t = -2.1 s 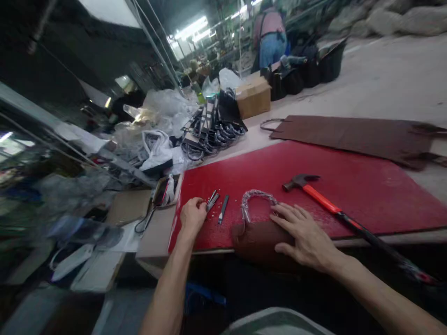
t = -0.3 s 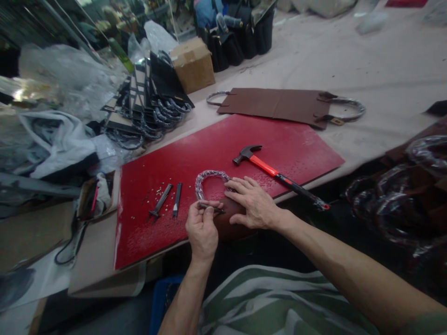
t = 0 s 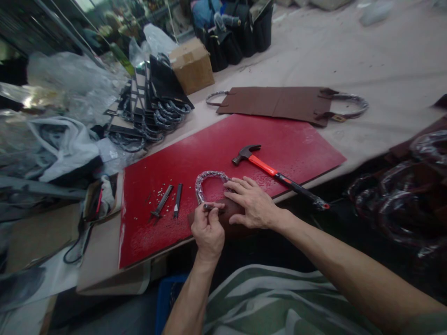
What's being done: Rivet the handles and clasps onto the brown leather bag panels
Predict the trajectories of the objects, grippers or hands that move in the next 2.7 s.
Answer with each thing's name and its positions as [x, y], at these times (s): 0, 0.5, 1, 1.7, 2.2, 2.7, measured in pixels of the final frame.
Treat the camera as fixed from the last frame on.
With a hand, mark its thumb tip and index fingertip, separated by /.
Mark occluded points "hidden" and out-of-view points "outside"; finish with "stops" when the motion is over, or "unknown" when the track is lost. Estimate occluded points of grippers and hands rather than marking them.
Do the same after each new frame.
claw hammer with orange and black handle: [275, 174] [273, 172] [274, 172] [275, 200] [252, 171] [236, 150]
thin round metal hole punch: [212, 208] [217, 206] [220, 208] [216, 210] [196, 206] [173, 203]
left hand: [214, 207]/[213, 205] [218, 207]/[221, 205] [220, 208]/[226, 206] [221, 208]/[226, 206] unknown
right hand: [231, 221]/[224, 195] [272, 179]/[273, 175] [266, 176]/[275, 192] [272, 211]/[290, 214] unknown

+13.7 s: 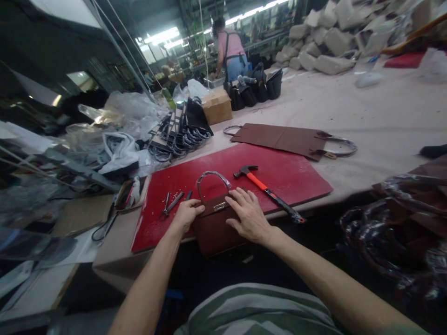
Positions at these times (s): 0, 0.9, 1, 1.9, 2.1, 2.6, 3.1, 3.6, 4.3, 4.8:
brown leather bag panel with wrapped handles and clasp: [220, 226] [222, 224] [223, 225] [218, 222] [218, 222] [224, 218] [228, 219] stops
left hand: [209, 206]/[207, 204] [221, 234]/[212, 208] [220, 233]/[212, 208] [207, 231]/[199, 209] [208, 231]/[201, 210] [206, 230]/[201, 211] [172, 213]/[175, 212] [168, 202]/[168, 201] [171, 204]/[169, 206] [179, 206]/[177, 207]
right hand: [229, 218]/[226, 198] [227, 233]/[223, 202] [228, 232]/[223, 203] [224, 226]/[222, 204] [223, 227]/[222, 204] [213, 230]/[210, 208] [215, 225]/[210, 208] [216, 223]/[210, 207] [214, 229]/[210, 208] [214, 229]/[209, 208]

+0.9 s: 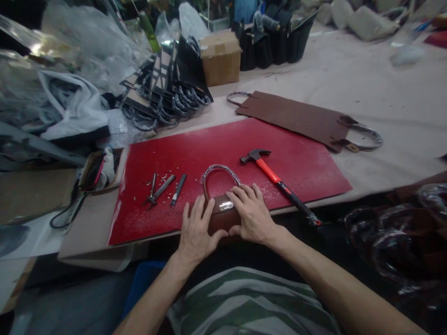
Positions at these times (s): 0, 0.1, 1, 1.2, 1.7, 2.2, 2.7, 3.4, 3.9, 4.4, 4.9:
brown leather bag panel with wrapped handles and clasp: [223, 218] [224, 219] [219, 216] [221, 215] [228, 211] [232, 213] stops
wide flat metal pronged punch: [162, 189] [162, 189] [162, 189] [162, 189] [162, 189] [162, 189] [162, 189] [164, 182] [162, 200] [173, 223] [179, 227]
left hand: [221, 228]/[213, 199] [220, 226]/[213, 200] [205, 225]/[197, 200] [206, 224]/[199, 201] [205, 224]/[199, 202] [161, 206]/[165, 202] [155, 187]/[155, 185] [159, 189]/[156, 191] [172, 201]/[168, 199] [189, 219]/[189, 216] [192, 223]/[192, 218]
right hand: [229, 229]/[227, 194] [230, 227]/[227, 194] [225, 221]/[225, 194] [224, 222]/[225, 195] [213, 225]/[210, 199] [215, 219]/[210, 198] [216, 217]/[210, 197] [214, 224]/[209, 199] stops

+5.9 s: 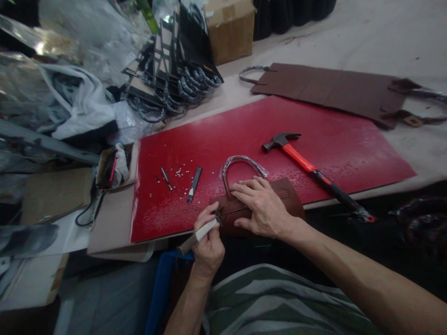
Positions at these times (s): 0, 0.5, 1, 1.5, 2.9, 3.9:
claw hammer with orange and black handle: [312, 170] [312, 170] [312, 170] [312, 170] [340, 245] [337, 174]
wide flat metal pronged punch: [200, 234] [202, 217] [210, 217] [216, 218] [218, 217] [224, 224]
left hand: [215, 223]/[216, 218] [215, 217]/[219, 212] [218, 215]/[223, 208] [220, 214]/[225, 208] [223, 214]/[228, 207] [222, 217]/[224, 211]
right hand: [237, 222]/[231, 195] [236, 223]/[230, 194] [237, 222]/[230, 194] [264, 196]/[261, 178] [350, 258]/[357, 266] [274, 219]/[270, 180]

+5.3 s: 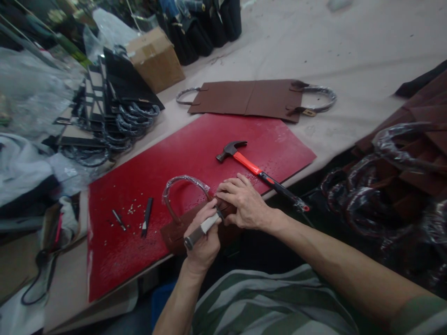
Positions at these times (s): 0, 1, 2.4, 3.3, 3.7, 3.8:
claw hammer with orange and black handle: [258, 172] [258, 172] [260, 173] [275, 229] [285, 221] [293, 197]
wide flat metal pronged punch: [204, 228] [208, 229] [213, 207] [219, 199] [221, 201] [217, 200]
left hand: [216, 219]/[217, 212] [218, 217]/[218, 211] [219, 209]/[222, 203] stops
right hand: [224, 221]/[216, 197] [227, 216]/[217, 197] [259, 173]/[263, 167] [269, 220]/[289, 226] [275, 222]/[294, 230] [271, 199]/[289, 207]

